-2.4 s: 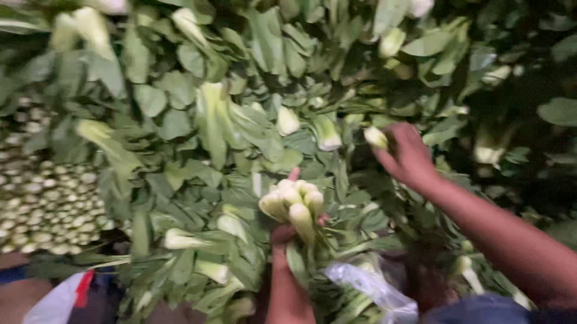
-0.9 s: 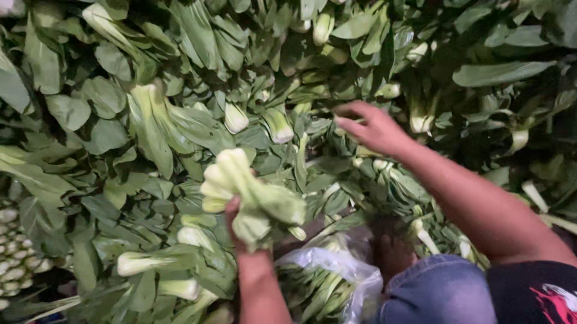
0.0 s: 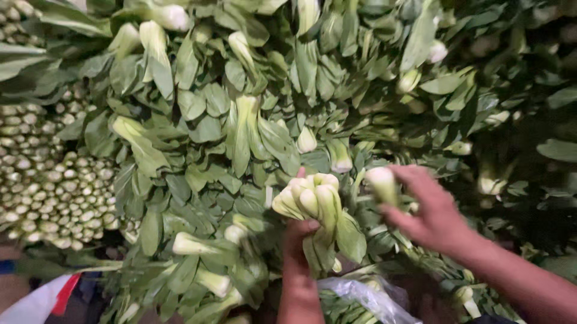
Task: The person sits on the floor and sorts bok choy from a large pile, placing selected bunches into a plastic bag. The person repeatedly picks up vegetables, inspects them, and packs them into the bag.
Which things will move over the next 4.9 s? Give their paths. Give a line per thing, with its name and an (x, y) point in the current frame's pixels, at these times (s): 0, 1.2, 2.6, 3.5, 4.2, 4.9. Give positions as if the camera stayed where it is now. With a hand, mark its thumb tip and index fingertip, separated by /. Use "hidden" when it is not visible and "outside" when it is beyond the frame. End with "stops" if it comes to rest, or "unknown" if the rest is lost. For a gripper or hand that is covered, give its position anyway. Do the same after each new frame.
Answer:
large bunch of bok choy: (317, 212) (315, 216) (340, 196) (320, 196) (310, 209) (305, 212)
leafy bok choy head: hidden hidden hidden (450, 111) (444, 126) (464, 148)
left hand: (315, 214)/(304, 170) (316, 226)/(309, 197) (348, 217)/(348, 201) (318, 220)/(327, 206) (310, 229)/(316, 213) (306, 226)/(310, 206)
right hand: (387, 211)/(391, 172) (462, 257)/(458, 247) (357, 196)/(364, 166) (463, 105)/(485, 90) (457, 181)/(451, 171) (477, 144)/(510, 117)

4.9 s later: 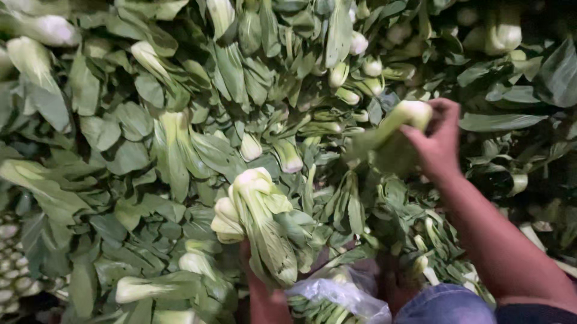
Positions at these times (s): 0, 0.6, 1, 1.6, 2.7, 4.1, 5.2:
large bunch of bok choy: (260, 221) (254, 226) (256, 220) (280, 217) (285, 212) (293, 212) (299, 201)
leafy bok choy head: (395, 131) (359, 183) (352, 188) (330, 179) (324, 170) (331, 188) (345, 176)
left hand: (263, 235)/(264, 213) (258, 239)/(259, 214) (258, 234)/(259, 206) (281, 232)/(273, 192) (286, 229)/(266, 174) (278, 224)/(239, 179) (281, 207)/(262, 173)
right hand: (404, 125)/(427, 97) (338, 177)/(361, 162) (337, 185)/(354, 165) (335, 195)/(320, 156) (316, 185)/(315, 139) (331, 185)/(313, 140) (358, 157)/(337, 153)

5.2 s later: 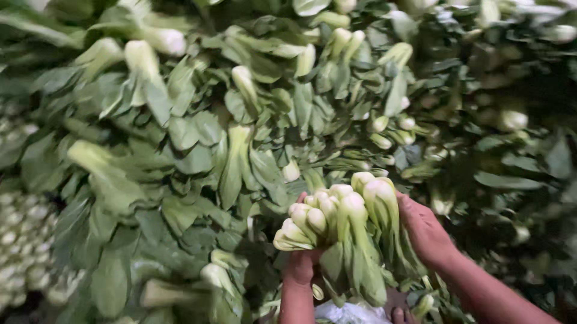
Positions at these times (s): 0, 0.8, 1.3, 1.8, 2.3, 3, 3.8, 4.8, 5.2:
large bunch of bok choy: (347, 227) (379, 290) (412, 306) (389, 315) (495, 298) outside outside outside outside
clear plastic bag: (350, 314) (350, 314) (350, 314) (350, 314) outside (347, 323) outside outside outside
left hand: (333, 230)/(319, 197) outside/(354, 252) outside/(366, 282) outside/(352, 308) outside/(309, 323) (310, 320)/(298, 307) outside outside (320, 312)/(320, 304)
right hand: (405, 196)/(380, 191) outside/(420, 264) outside/(410, 311) outside/(385, 313) outside/(487, 297) outside/(372, 314) outside outside/(366, 313) outside/(356, 295)

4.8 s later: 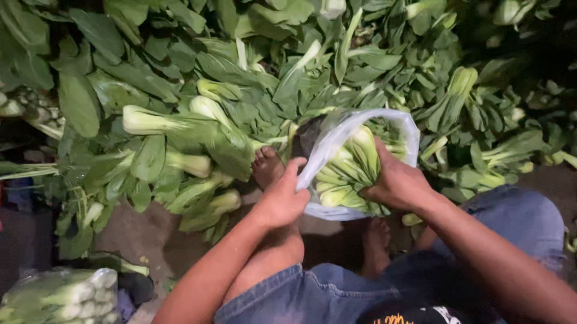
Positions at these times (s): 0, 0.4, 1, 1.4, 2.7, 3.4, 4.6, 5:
large bunch of bok choy: (350, 171) (352, 167) (350, 169) (354, 178) (375, 162) (361, 159) (361, 159) (347, 164)
clear plastic bag: (359, 162) (353, 162) (355, 160) (362, 159) (362, 157) (359, 161) (384, 169) (393, 166)
left hand: (306, 192)/(303, 158) (325, 138)/(325, 132) (325, 123)/(325, 117) (340, 117)/(340, 106) (306, 184)/(310, 158) (308, 174)/(309, 143) (325, 117)/(328, 100) (332, 121)/(341, 107)
right hand: (365, 197)/(376, 136) (378, 188)/(367, 119) (361, 153)/(372, 122) (348, 147)/(359, 126) (335, 190)/(327, 159) (330, 217)/(321, 190) (475, 195)/(478, 178) (333, 151)/(339, 127)

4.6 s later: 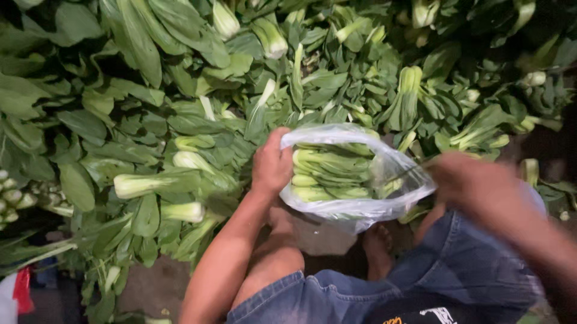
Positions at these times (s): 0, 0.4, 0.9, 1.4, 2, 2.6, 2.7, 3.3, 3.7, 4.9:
large bunch of bok choy: (332, 173) (321, 180) (338, 191) (338, 191) (338, 191) (338, 191) (338, 191) (338, 191) (338, 191) hidden
clear plastic bag: (350, 178) (352, 174) (337, 176) (343, 179) (300, 196) (328, 197) (349, 188) (350, 183) stops
bunch of bok choy: hidden hidden hidden hidden hidden hidden hidden (365, 83) (341, 98) (380, 142)
left hand: (288, 144)/(288, 128) (293, 147)/(298, 133) (286, 203)/(281, 180) (282, 180)/(283, 174) (324, 138)/(317, 134) (348, 182)/(348, 150) (379, 176)/(377, 138) (375, 78)/(363, 65) (366, 100)/(353, 70) (368, 117)/(360, 85)
right hand: (443, 181)/(440, 165) (306, 172)/(305, 149) (361, 173)/(371, 148) (399, 177)/(399, 152) (304, 259)/(300, 250) (455, 121)/(467, 119) (449, 126)/(466, 114) (404, 73)/(400, 62) (401, 95)/(418, 65) (478, 122)/(496, 124)

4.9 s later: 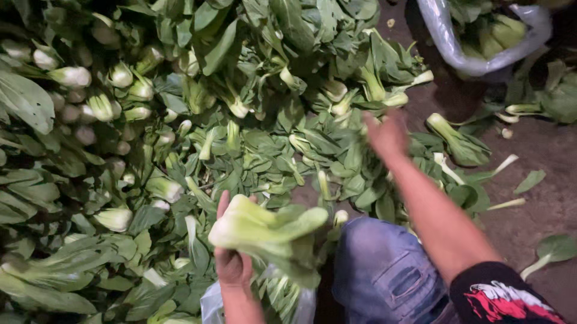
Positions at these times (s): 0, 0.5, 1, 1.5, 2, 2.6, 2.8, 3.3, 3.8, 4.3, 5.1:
bunch of bok choy: (266, 234) (276, 252) (273, 248) (269, 255) (282, 232) (293, 228) (291, 223) (280, 266) (284, 273) (276, 280) (257, 282)
bok choy head: hidden (375, 121) (372, 127) (340, 114) (331, 181) (311, 205) (307, 207) hidden hidden hidden hidden
dark-leaved bok choy head: (456, 140) (456, 140) (456, 140) (456, 140) (456, 140) (456, 140) (456, 140) (456, 140) (443, 128) (429, 170) (376, 157)
left hand: (223, 247)/(228, 193) (217, 279)/(240, 202) (239, 281)/(235, 201) (232, 287)/(230, 210) (283, 263)/(263, 192) (288, 259)/(272, 200) (280, 245)/(272, 203) (279, 256)/(276, 222) (275, 254)/(267, 220) (275, 261)/(261, 225) (257, 269)/(240, 227)
right hand: (353, 128)/(368, 118) (357, 121)/(391, 110) (362, 128)/(385, 104) (336, 129)/(348, 102) (326, 201)/(327, 155) (313, 224)/(310, 177) (298, 242)/(318, 177) (357, 145)/(362, 130) (435, 133)/(455, 107) (413, 166)/(421, 160) (360, 157)/(393, 160)

